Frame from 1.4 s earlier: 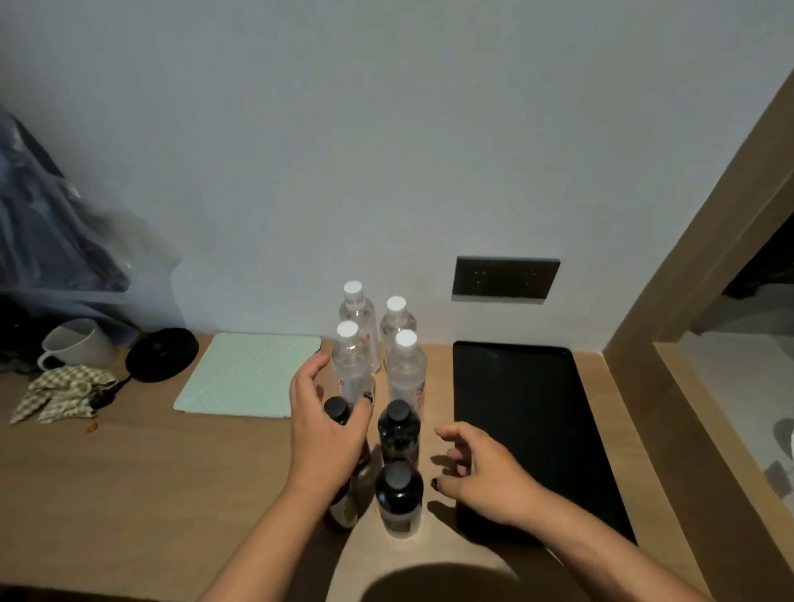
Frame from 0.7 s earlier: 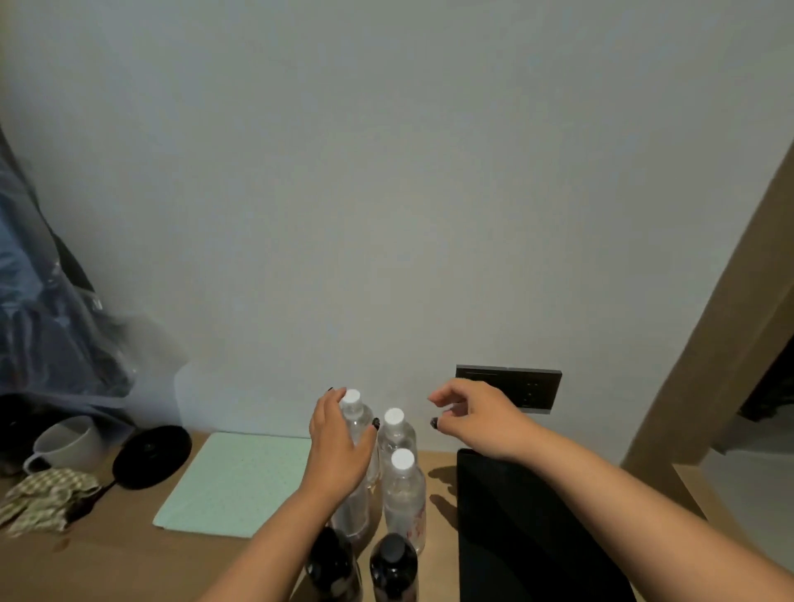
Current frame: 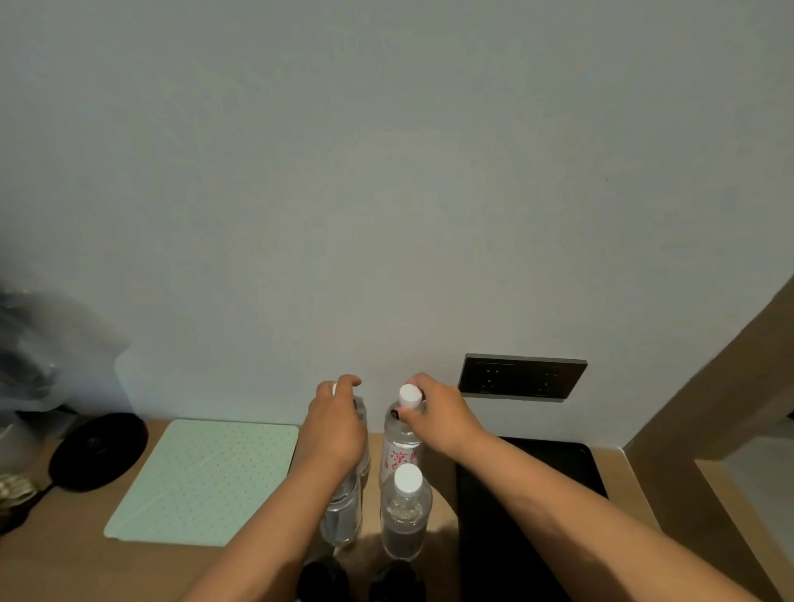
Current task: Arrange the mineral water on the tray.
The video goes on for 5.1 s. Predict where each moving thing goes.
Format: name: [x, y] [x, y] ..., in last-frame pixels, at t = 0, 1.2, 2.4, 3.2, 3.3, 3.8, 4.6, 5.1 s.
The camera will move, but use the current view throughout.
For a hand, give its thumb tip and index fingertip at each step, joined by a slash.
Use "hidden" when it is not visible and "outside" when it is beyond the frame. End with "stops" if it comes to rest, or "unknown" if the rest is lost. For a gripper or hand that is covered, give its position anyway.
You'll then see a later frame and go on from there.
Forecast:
clear water bottle with white cap: [402, 437] [519, 438] hidden [538, 433] [538, 433] [539, 431] [524, 426] [524, 426]
clear water bottle with white cap: [356, 432] [362, 434] [510, 394] [590, 477] [585, 464] [566, 434] stops
left hand: [347, 411]/[354, 375] [353, 411]/[334, 379] [511, 345]/[507, 326] [551, 449]/[546, 387] [548, 447]/[546, 394] [537, 436]/[539, 388] [509, 434]/[491, 385] [423, 492]/[429, 479]
right hand: [398, 407]/[403, 393] [524, 406]/[523, 384] [485, 435]/[534, 372] [588, 492]/[610, 456] [583, 483]/[600, 445] [574, 453]/[577, 410] [587, 511]/[596, 462] [508, 588]/[510, 531]

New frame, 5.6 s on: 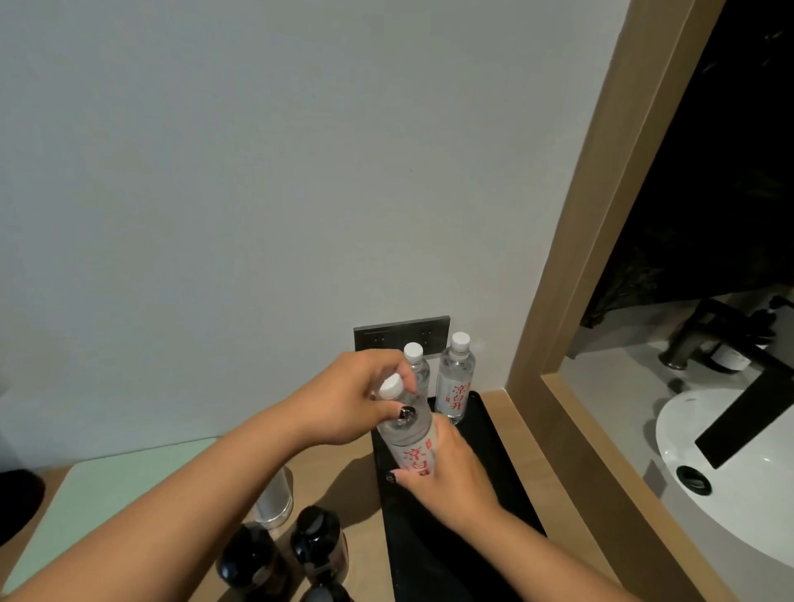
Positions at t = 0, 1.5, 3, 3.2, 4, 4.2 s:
clear water bottle with white cap: [408, 431] [422, 418] [429, 414] [428, 414] [421, 421] [421, 421]
clear water bottle with white cap: [272, 496] [360, 456] [469, 418] stops
left hand: [403, 406]/[413, 390] [330, 471]/[355, 428] [439, 423]/[433, 371] [439, 419]/[430, 369] [421, 422]/[388, 371] [366, 451]/[327, 408]
right hand: [389, 472]/[416, 415] [394, 494]/[421, 432] [457, 447]/[477, 422] [454, 446]/[477, 426] [460, 489]/[485, 442] [432, 512]/[442, 464]

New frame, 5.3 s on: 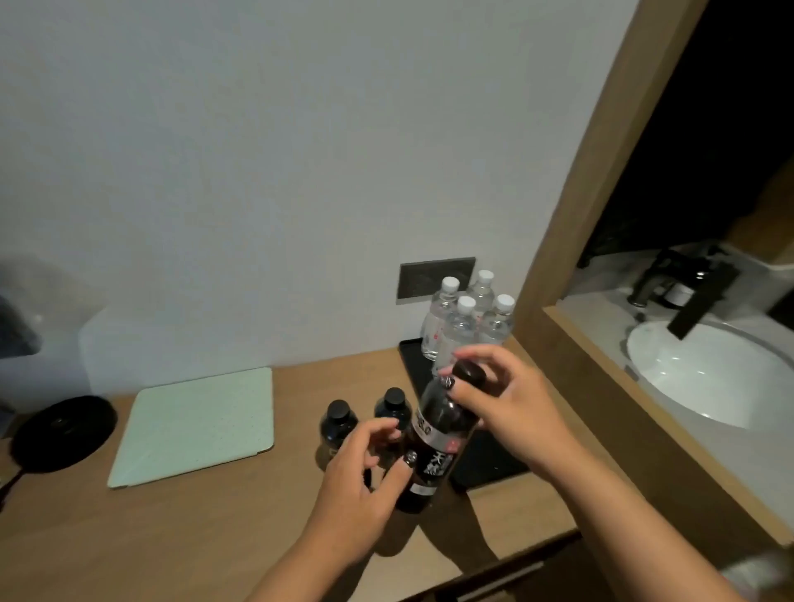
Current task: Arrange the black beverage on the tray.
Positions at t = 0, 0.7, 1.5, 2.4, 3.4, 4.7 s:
black beverage bottle: [437, 437] [460, 469] [524, 545] [584, 456] [470, 371] hidden
black beverage bottle: hidden hidden [376, 499] [479, 430] [415, 375] [467, 386]
left hand: [415, 463]/[409, 426] [395, 484]/[385, 467] [385, 482]/[381, 484] [479, 378]/[514, 400] [413, 321]/[442, 351] [491, 318]/[497, 345]
right hand: [448, 388]/[448, 356] [494, 393]/[445, 420] [560, 457]/[500, 495] [621, 388]/[577, 405] [470, 362]/[466, 340] [492, 316]/[482, 317]

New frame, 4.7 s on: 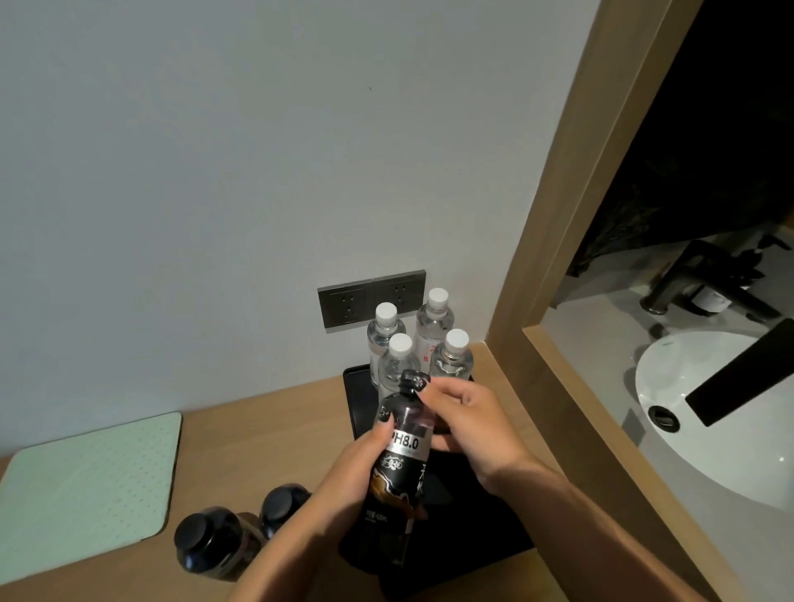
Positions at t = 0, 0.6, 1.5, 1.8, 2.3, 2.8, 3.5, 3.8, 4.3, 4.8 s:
black beverage bottle: [393, 474] [466, 460] [465, 420] [468, 414] stops
black beverage bottle: [218, 544] [218, 544] [218, 544] [218, 544] [210, 546] [163, 537] [379, 533] [435, 480] [432, 473] [436, 482]
black beverage bottle: [285, 510] [285, 510] [285, 510] [285, 510] [285, 510] [285, 510] [285, 510] [296, 521] [302, 518] [301, 515]
left hand: [404, 407]/[428, 428] [338, 420]/[348, 407] [294, 433]/[303, 420] [228, 456]/[210, 415] [203, 524]/[196, 510] [106, 492]/[89, 491] [278, 456]/[288, 454] [310, 509]/[308, 499] [319, 497]/[311, 490] [323, 519]/[311, 492]
right hand: [419, 388]/[408, 384] [469, 425]/[463, 406] [469, 411]/[467, 381] [428, 391]/[435, 357] [301, 519]/[276, 501] outside/[170, 511] [338, 596]/[367, 529] [406, 541]/[431, 496] [414, 512]/[437, 465] [417, 518]/[436, 462]

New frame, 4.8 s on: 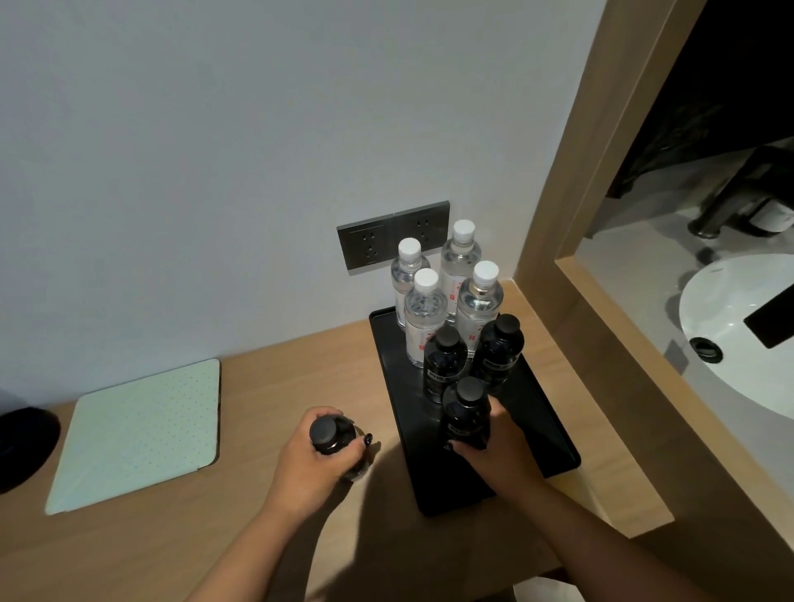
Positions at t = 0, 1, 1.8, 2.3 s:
black beverage bottle: [466, 415] hidden [483, 402] [478, 399]
black beverage bottle: [339, 444] [491, 441] [528, 411] [516, 405]
left hand: [359, 447]/[346, 423] [524, 404]/[515, 405] [485, 419]/[487, 371] [477, 413]/[480, 367]
right hand: [449, 446]/[467, 395] [482, 488]/[513, 409] [514, 437]/[527, 409] [502, 433]/[518, 388]

